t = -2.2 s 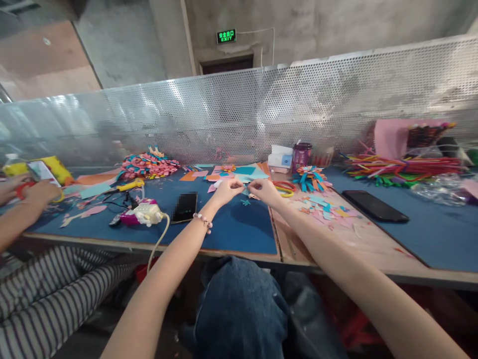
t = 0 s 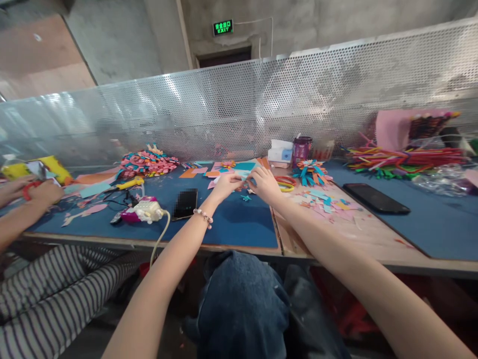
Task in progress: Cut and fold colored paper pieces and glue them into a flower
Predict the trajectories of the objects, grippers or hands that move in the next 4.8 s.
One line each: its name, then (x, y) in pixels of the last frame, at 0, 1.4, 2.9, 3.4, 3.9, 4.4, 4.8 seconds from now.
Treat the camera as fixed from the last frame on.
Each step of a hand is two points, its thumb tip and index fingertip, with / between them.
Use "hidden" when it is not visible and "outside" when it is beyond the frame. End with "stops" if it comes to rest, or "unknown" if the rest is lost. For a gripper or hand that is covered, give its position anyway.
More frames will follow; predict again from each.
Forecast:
left hand: (248, 183)/(247, 182) (244, 183)/(247, 181) (249, 186)/(250, 192) stops

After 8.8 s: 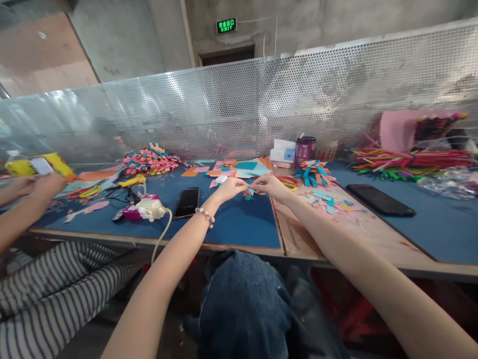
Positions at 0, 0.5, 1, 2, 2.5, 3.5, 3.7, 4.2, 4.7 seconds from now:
light blue folded paper piece: (250, 189) (250, 189) (248, 182) (249, 183) (248, 184) (251, 180) (252, 180) (240, 198) (238, 200)
left hand: (249, 188)/(251, 191) (248, 187)/(250, 191) (247, 183)/(248, 185) (249, 186)/(249, 188) (248, 185)/(247, 186) (231, 180)/(231, 181) (230, 184)/(231, 184) (222, 188)/(224, 188) (230, 187)/(237, 185)
right hand: (249, 187)/(252, 188) (249, 186)/(252, 189) (247, 179)/(250, 182) (250, 180)/(250, 184) (248, 182)/(249, 187) (260, 173)/(264, 180) (254, 177)/(255, 184) (241, 197)/(243, 201) (259, 185)/(257, 184)

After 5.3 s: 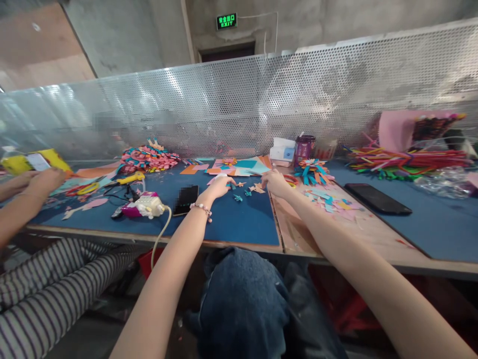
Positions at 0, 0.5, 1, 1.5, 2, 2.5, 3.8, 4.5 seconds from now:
small orange paper petal: (255, 187) (255, 187) (255, 187) (255, 187) (255, 187) (253, 187) (247, 181) (249, 179)
left hand: (231, 188)/(236, 185) (230, 186)/(236, 185) (229, 186)/(236, 184) (230, 186)/(236, 184) (234, 186)/(234, 187) (240, 189)/(241, 187) (247, 183)/(250, 183) (250, 179)/(248, 183)
right hand: (270, 186)/(263, 189) (264, 186)/(255, 188) (260, 186)/(247, 182) (257, 188)/(243, 192) (264, 181)/(259, 179) (258, 188)/(255, 184) (250, 183)/(249, 184) (253, 180)/(251, 183)

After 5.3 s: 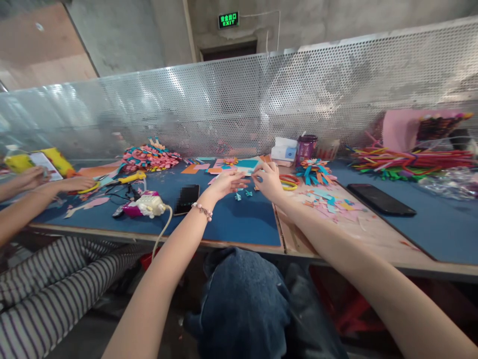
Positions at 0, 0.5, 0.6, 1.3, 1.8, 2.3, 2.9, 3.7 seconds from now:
left hand: (245, 173)/(246, 175) (247, 174)/(248, 176) (248, 175)/(249, 176) (247, 173)/(248, 173) (254, 179)/(252, 181) (251, 178)/(251, 180) stops

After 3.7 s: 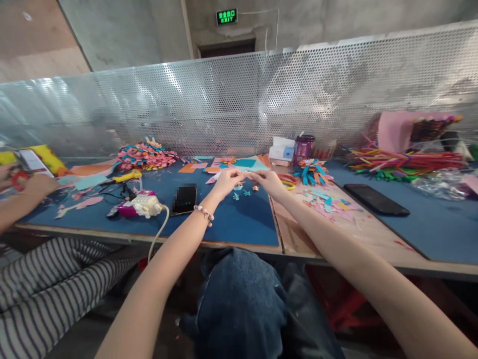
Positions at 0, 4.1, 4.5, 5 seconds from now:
yellow hot glue gun: (129, 177) hidden (246, 182) (261, 193)
small orange paper petal: (246, 175) (246, 145) (214, 156) (228, 174)
left hand: (248, 175)/(247, 179) (243, 143)/(245, 148) (212, 153)/(211, 159) (226, 171)/(227, 176)
right hand: (249, 174)/(247, 178) (219, 163)/(214, 169) (237, 179)/(234, 183) (247, 189)/(249, 200)

